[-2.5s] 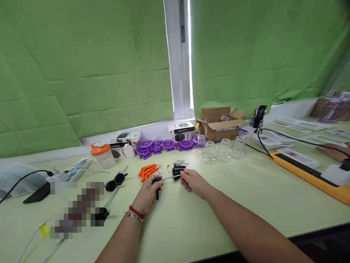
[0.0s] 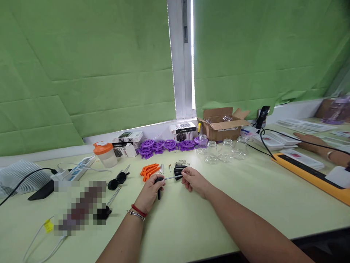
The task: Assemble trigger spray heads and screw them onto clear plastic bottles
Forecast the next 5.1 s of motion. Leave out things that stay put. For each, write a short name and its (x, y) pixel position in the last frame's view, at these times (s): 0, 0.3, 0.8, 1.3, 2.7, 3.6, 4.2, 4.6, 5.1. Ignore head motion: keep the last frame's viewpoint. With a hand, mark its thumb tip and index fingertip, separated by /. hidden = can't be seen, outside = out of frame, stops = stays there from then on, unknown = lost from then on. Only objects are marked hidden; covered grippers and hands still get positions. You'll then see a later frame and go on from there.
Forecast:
black spray head with tube: (159, 180) (159, 181) (159, 180) (159, 181) (160, 182) (160, 182) (161, 182) (161, 184) (120, 201)
left hand: (165, 181)/(165, 178) (165, 181)/(165, 178) (165, 181)/(165, 178) (165, 182)/(165, 178) (167, 183)/(166, 179) (167, 183)/(167, 179) (167, 183)/(167, 179) (168, 186)/(168, 181) (126, 191)/(123, 194)

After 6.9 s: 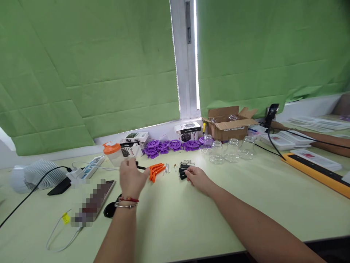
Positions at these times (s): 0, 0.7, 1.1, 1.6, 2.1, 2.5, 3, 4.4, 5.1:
black spray head with tube: (136, 166) (157, 174) (156, 174) (165, 184) (166, 183) stops
left hand: (147, 167)/(137, 160) (165, 178)/(160, 169) (164, 179)/(160, 169) (171, 195)/(170, 177) (170, 198)/(171, 178) (171, 198)/(171, 178) stops
right hand: (186, 171)/(187, 176) (177, 165)/(175, 166) (178, 162)/(176, 164) (190, 171)/(192, 172) (189, 173)/(191, 174) (189, 173)/(191, 174) (189, 173)/(191, 177) (190, 168)/(190, 174) (188, 169)/(190, 177)

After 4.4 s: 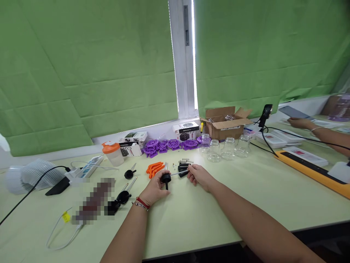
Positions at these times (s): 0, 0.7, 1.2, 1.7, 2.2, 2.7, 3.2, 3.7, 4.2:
black spray head with tube: (166, 178) (166, 178) (166, 179) (166, 178) (167, 179) (166, 179) (167, 179) (167, 180) (161, 190)
left hand: (169, 192)/(170, 173) (169, 192)/(170, 172) (169, 193)/(171, 174) (169, 192)/(170, 173) (169, 193)/(171, 174) (170, 193)/(171, 173) (170, 193)/(172, 174) (170, 194)/(172, 175) (169, 209)/(170, 186)
right hand: (188, 166)/(188, 172) (187, 167)/(189, 174) (186, 170)/(189, 174) (187, 170)/(188, 171) (186, 169)/(188, 174) (186, 169)/(189, 173) (187, 170)/(189, 174) (187, 169)/(189, 174) (184, 172)/(185, 175)

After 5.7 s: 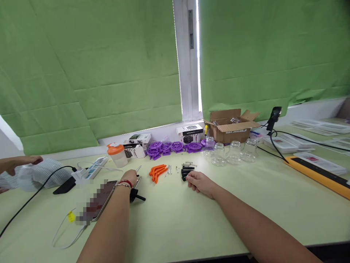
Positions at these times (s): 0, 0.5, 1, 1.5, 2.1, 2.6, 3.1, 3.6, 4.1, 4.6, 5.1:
black spray head with tube: (135, 174) (152, 171) (159, 178) (156, 176) (155, 177) (157, 176) (164, 179) (167, 181) stops
left hand: (139, 178)/(138, 176) (154, 173)/(158, 169) (156, 182)/(164, 182) (154, 182)/(162, 180) (153, 184)/(161, 179) (155, 185)/(163, 178) (170, 192)/(168, 183) (173, 196)/(168, 188) stops
right hand: (186, 178)/(188, 182) (187, 175)/(189, 179) (178, 165)/(176, 166) (178, 166)/(177, 167) (176, 166)/(177, 167) (177, 162)/(177, 164) (189, 172)/(192, 174) (189, 174)/(191, 175) (189, 174)/(191, 174) (189, 174)/(190, 174) (191, 176)/(190, 176)

